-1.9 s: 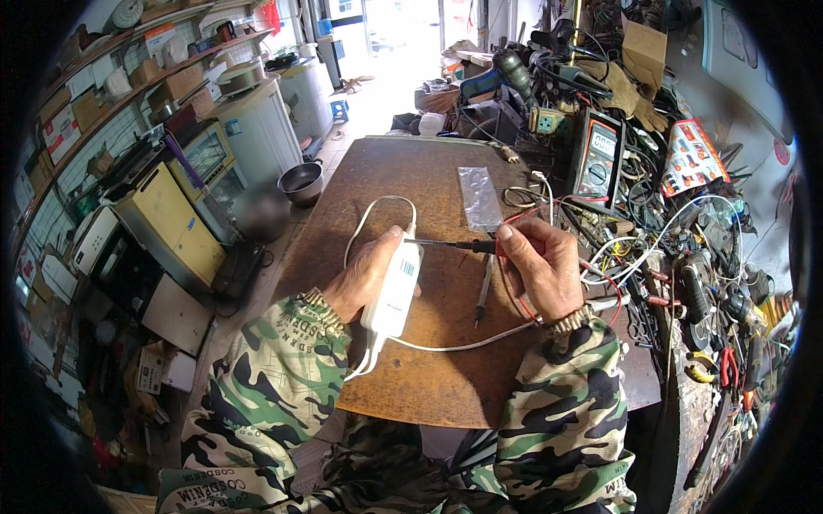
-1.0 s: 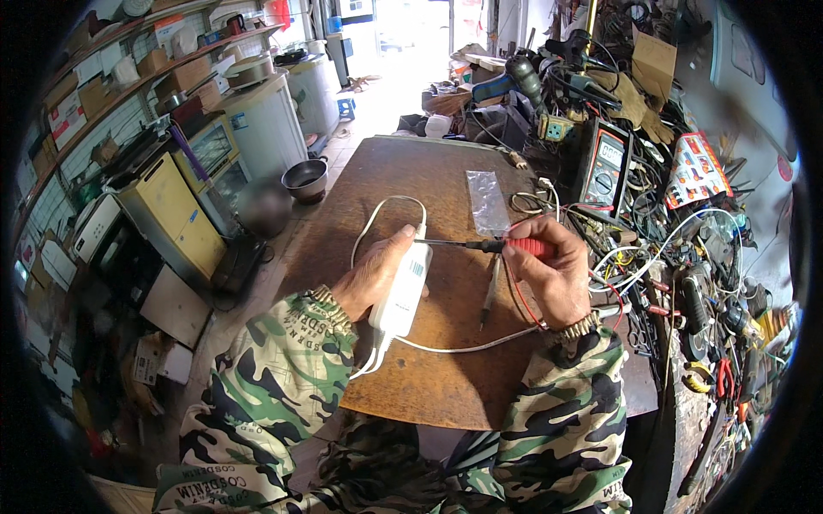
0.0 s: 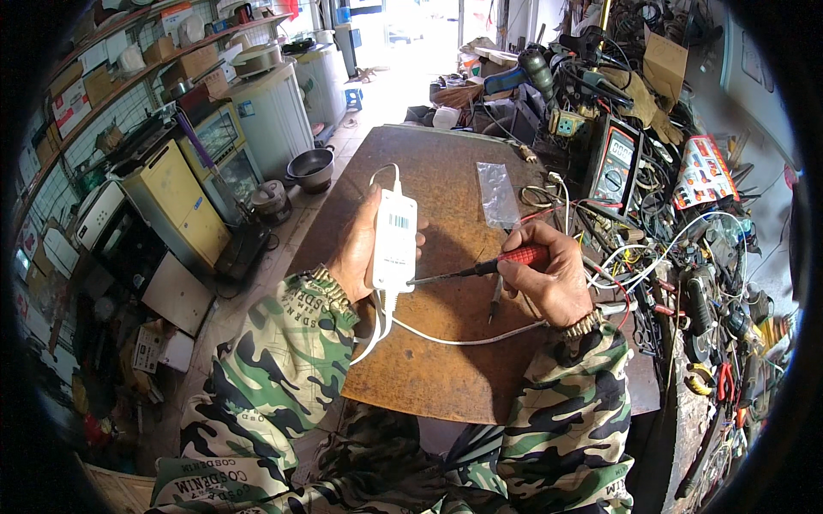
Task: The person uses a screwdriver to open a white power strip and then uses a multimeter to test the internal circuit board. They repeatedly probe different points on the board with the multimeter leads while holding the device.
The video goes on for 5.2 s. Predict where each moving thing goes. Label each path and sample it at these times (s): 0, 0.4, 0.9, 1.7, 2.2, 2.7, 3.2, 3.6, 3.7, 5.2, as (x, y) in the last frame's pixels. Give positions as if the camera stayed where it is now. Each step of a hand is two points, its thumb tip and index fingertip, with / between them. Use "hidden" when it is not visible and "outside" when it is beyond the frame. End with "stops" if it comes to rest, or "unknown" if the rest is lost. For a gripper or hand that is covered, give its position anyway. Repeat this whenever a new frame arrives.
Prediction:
red-handled screwdriver: (494, 265) (483, 266) (473, 273) (477, 271) (480, 271) (480, 270) (487, 269) (478, 271) (474, 271) (468, 279)
left hand: (372, 186)/(413, 208) (393, 203)/(411, 214) (387, 206)/(402, 216) (394, 203)/(408, 212) stops
right hand: (500, 267)/(508, 254) (489, 264)/(499, 257) (478, 288)/(490, 277) (493, 271)/(496, 251) (495, 270)/(497, 257) (490, 265)/(496, 254) (502, 254)/(508, 264) (493, 256)/(498, 269) (489, 256)/(492, 268) (480, 286)/(490, 268)

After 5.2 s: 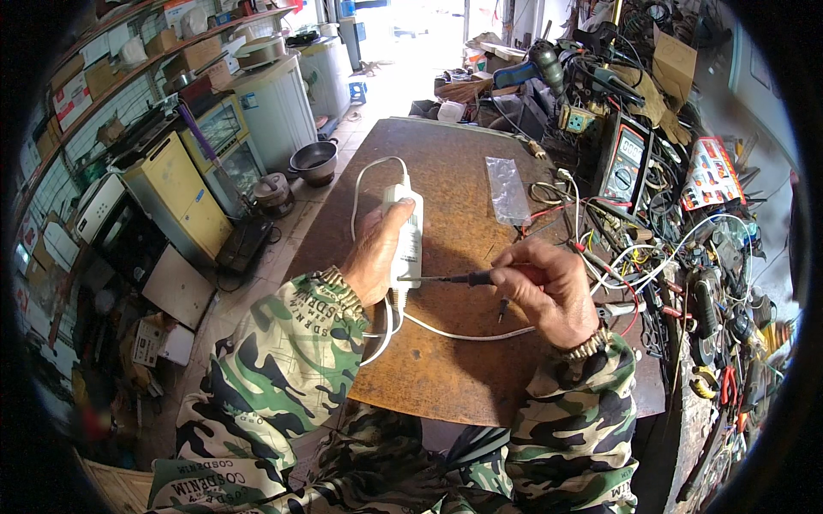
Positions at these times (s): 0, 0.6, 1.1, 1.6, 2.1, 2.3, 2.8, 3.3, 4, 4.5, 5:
white power strip body with circuit board and cord: (406, 239) (406, 238) (409, 240) (408, 241) (421, 238) (434, 237) (446, 243) (460, 248) (456, 246) (461, 242) (456, 234)
white power strip cover: hidden hidden hidden hidden hidden hidden hidden (426, 233) (410, 247) (413, 278) (413, 278)
red-handled screwdriver: (481, 278) (487, 271) (487, 273) (489, 278) (512, 240) (514, 244) (541, 256) stops
left hand: (408, 201)/(421, 218) (405, 200)/(419, 214) (403, 190)/(423, 212) (394, 187)/(422, 211) (417, 189)/(431, 207) (445, 197)/(445, 210) (458, 204)/(453, 214) (426, 191)/(447, 214) (396, 205)/(395, 195) (445, 228)/(454, 219) (440, 225)/(448, 212)
right hand: (493, 284)/(503, 266) (500, 272)/(500, 263) (503, 276)/(506, 261) (502, 278)/(506, 265) (525, 244)/(531, 236) (525, 254)/(531, 239) (446, 246)/(450, 210) (471, 250)/(456, 226) (473, 254)/(460, 222) (478, 248)/(466, 221) (479, 239)/(466, 232)

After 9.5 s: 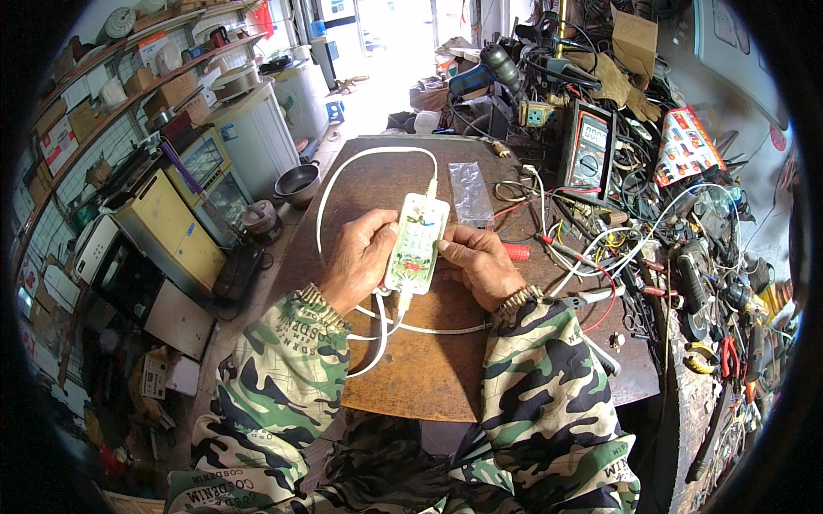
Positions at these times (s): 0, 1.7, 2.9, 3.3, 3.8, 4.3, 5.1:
white power strip body with circuit board and cord: (417, 244) (416, 244) (417, 246) (412, 246) (417, 250) (413, 263) (413, 265)
left hand: (395, 227)/(404, 225) (396, 228)/(403, 226) (395, 229)/(404, 226) (394, 229)/(402, 225) (399, 231)/(406, 220) (400, 233)/(402, 235) (401, 226)/(400, 242)

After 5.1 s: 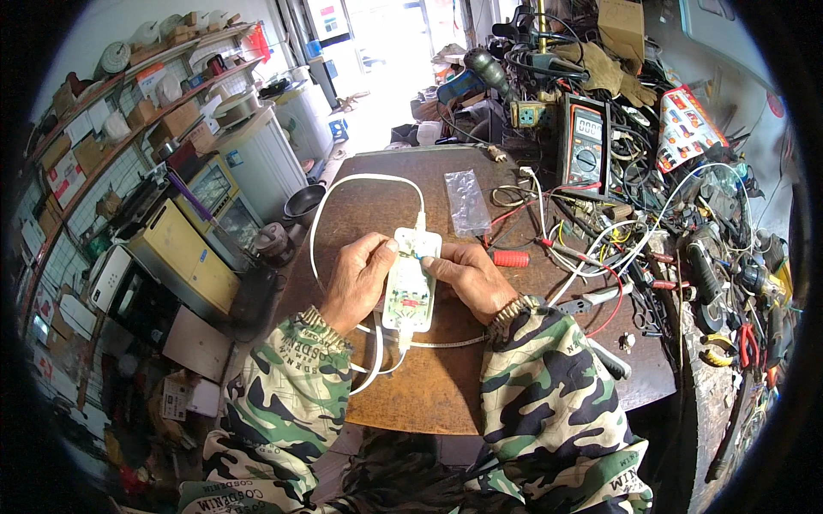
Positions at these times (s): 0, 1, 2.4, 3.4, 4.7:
white power strip body with circuit board and cord: (411, 280) (378, 242) (392, 250) (394, 254) (386, 257)
red-handled screwdriver: (505, 258) (505, 258) (520, 222) hidden hidden
black multimeter probe: hidden (481, 295) (481, 295) (507, 283) (449, 238)
red multimeter probe: (566, 252) (566, 252) hidden hidden (470, 277)
left hand: (395, 243)/(398, 258) (375, 224)/(387, 209) (389, 230)/(405, 225) (392, 238)/(407, 230) (394, 240)/(408, 231)
right hand: (425, 261)/(409, 259) (602, 170)/(581, 182) (544, 229)/(553, 224) (510, 240)/(516, 239) (467, 252)/(473, 232)

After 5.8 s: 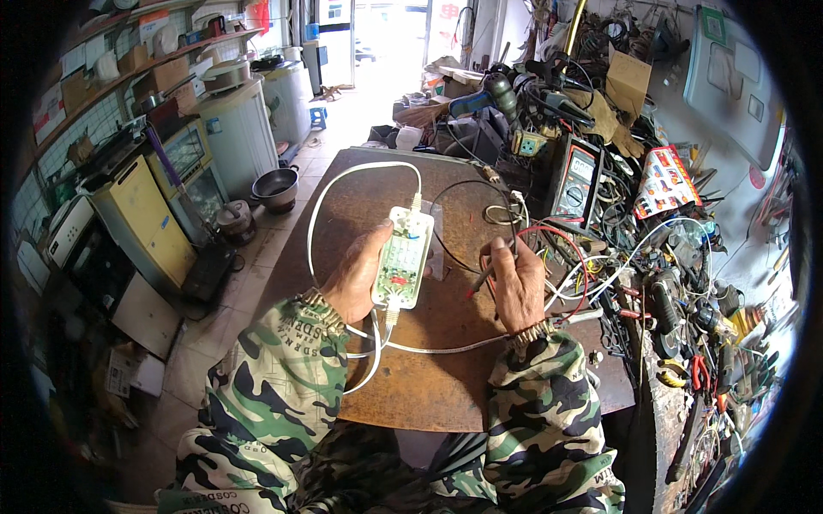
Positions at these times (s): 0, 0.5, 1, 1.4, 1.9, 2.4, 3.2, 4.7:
white power strip body with circuit board and cord: (403, 258) (406, 260) (407, 257) (402, 258) (405, 270) (411, 277) (417, 292) (403, 296)
black multimeter probe: (495, 261) (491, 287) (483, 278) (495, 276) (491, 249) (484, 252) (492, 253) (467, 258)
red multimeter probe: (481, 280) (494, 273) (476, 270) (483, 274) (494, 264) (487, 269) (496, 273) (473, 275)
left hand: (387, 221)/(422, 232) (389, 222)/(423, 235) (390, 219)/(425, 231) (380, 218)/(417, 229) (383, 226)/(423, 241) (394, 234)/(431, 251) (408, 243)/(436, 270) (400, 251)/(425, 274)
right hand: (496, 240)/(488, 252) (495, 243)/(485, 248) (477, 259)/(482, 271) (479, 282)/(486, 281) (481, 252)/(469, 258) (471, 256)/(458, 262) (472, 258)/(461, 271) (454, 266)/(447, 283)

